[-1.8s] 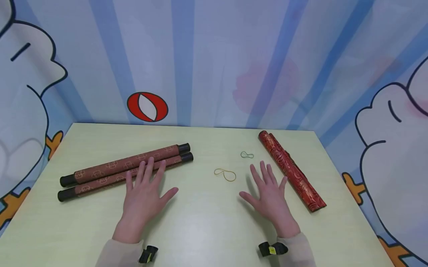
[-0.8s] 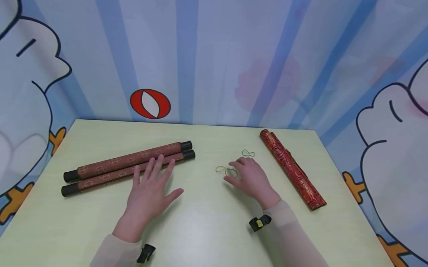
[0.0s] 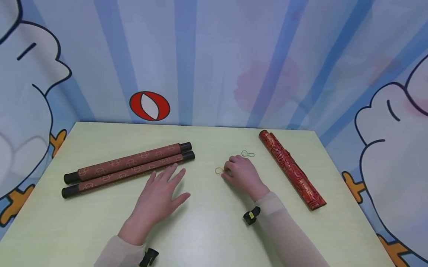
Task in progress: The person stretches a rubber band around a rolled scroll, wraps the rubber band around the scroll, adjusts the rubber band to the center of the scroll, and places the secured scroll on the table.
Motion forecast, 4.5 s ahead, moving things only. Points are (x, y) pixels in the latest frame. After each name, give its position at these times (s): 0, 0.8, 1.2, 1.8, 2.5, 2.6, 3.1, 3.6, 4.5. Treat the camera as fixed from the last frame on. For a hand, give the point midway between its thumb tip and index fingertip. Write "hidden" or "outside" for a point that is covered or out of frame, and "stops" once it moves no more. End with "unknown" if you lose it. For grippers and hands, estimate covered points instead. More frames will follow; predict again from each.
yellow rubber band: (221, 171) (220, 173) (215, 175) (213, 178) (215, 175) (215, 175) (212, 173) (215, 173) (221, 170)
left hand: (188, 178) (207, 174) (214, 173) (211, 172) (212, 174) (210, 173) (204, 168) (211, 172) (220, 178)
right hand: (223, 170) (221, 167) (218, 167) (217, 168) (219, 166) (221, 165) (221, 164) (223, 159) (224, 148)

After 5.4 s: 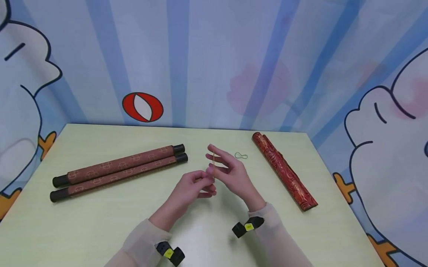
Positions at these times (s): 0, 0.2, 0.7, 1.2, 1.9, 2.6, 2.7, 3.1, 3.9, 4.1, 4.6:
brown rolled scroll with black ends: (120, 171) (120, 171) (120, 171) (120, 171) (120, 171) (122, 170) (122, 170) (122, 169) (124, 169) (126, 167) (143, 161)
yellow rubber band: (213, 164) (214, 163) (219, 160) (220, 158) (223, 159) (222, 164) (222, 164) (222, 164) (221, 165) (222, 165) (226, 163)
left hand: (214, 177) (215, 175) (211, 176) (189, 163) (154, 160) (140, 164) (140, 164) (138, 166) (142, 166) (145, 165) (157, 159)
right hand: (209, 155) (209, 157) (212, 155) (214, 155) (216, 158) (215, 161) (215, 162) (214, 162) (214, 164) (214, 163) (217, 157)

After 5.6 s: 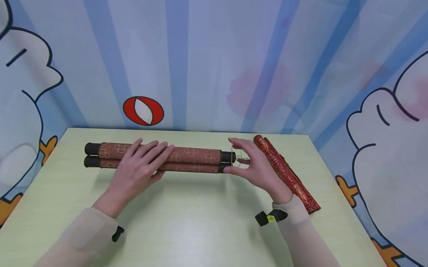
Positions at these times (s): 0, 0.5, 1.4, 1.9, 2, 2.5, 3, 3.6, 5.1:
brown rolled scroll with black ends: (160, 158) (163, 158) (166, 160) (167, 160) (168, 160) (170, 158) (171, 156) (174, 159) (172, 162)
yellow rubber band: (233, 157) (228, 159) (224, 161) (224, 160) (225, 159) (227, 157) (225, 155) (222, 157) (215, 158)
left hand: (171, 157) (172, 157) (174, 159) (174, 159) (175, 159) (177, 156) (177, 155) (181, 157) (180, 160)
right hand: (226, 153) (221, 157) (218, 159) (225, 159) (226, 160) (223, 165) (222, 175) (213, 178) (204, 170)

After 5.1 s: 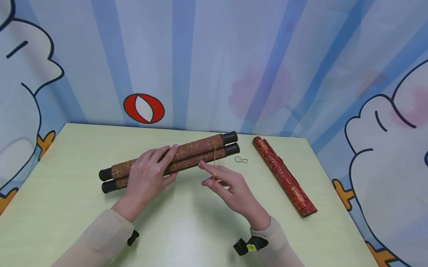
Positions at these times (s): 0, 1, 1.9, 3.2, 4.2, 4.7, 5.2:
brown rolled scroll with black ends: (172, 161) (175, 162) (178, 161) (176, 166) stops
yellow rubber band: (215, 158) (216, 159) (216, 157) (225, 160) (231, 156) stops
left hand: (180, 159) (182, 158) (184, 159) (185, 162) (186, 165) stops
right hand: (204, 169) (225, 169) (222, 171) (228, 165) (229, 153) stops

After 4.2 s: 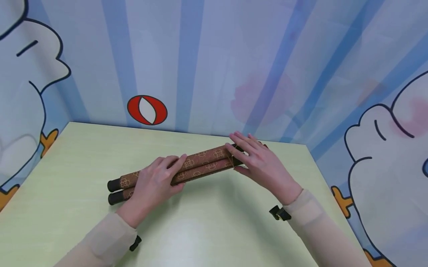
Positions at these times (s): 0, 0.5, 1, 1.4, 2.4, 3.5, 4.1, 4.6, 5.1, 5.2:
yellow rubber band: (232, 159) (232, 157) (230, 158) (230, 157) (235, 161) (230, 165) stops
right hand: (230, 156) (229, 155) (228, 153) (228, 153) (230, 154) (226, 164) (222, 177) (222, 166) (224, 162) (225, 162)

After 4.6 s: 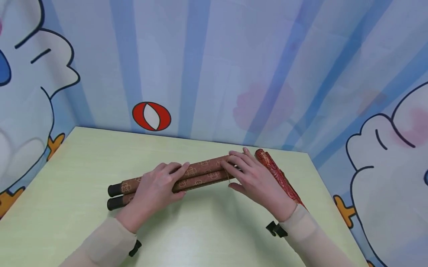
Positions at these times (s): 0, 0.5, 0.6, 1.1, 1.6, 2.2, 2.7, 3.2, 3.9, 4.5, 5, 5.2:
brown rolled scroll with black ends: (180, 179) (180, 180) (180, 180) (181, 182) (181, 182) (183, 185) (181, 187) (181, 191) (181, 182) (181, 178) (180, 173) (182, 173)
yellow rubber band: (228, 173) (228, 172) (229, 172) (230, 171) (234, 172) (235, 176) (232, 180) (239, 197) (232, 181) (233, 178) stops
left hand: (189, 175) (189, 176) (189, 176) (190, 177) (191, 178) (192, 181) (191, 182) (192, 186) (190, 179) (191, 175) (192, 172) (194, 172)
right hand: (224, 171) (226, 167) (227, 167) (229, 169) (232, 169) (230, 173) (227, 180) (222, 179) (230, 177) (228, 175) (225, 173) (225, 172)

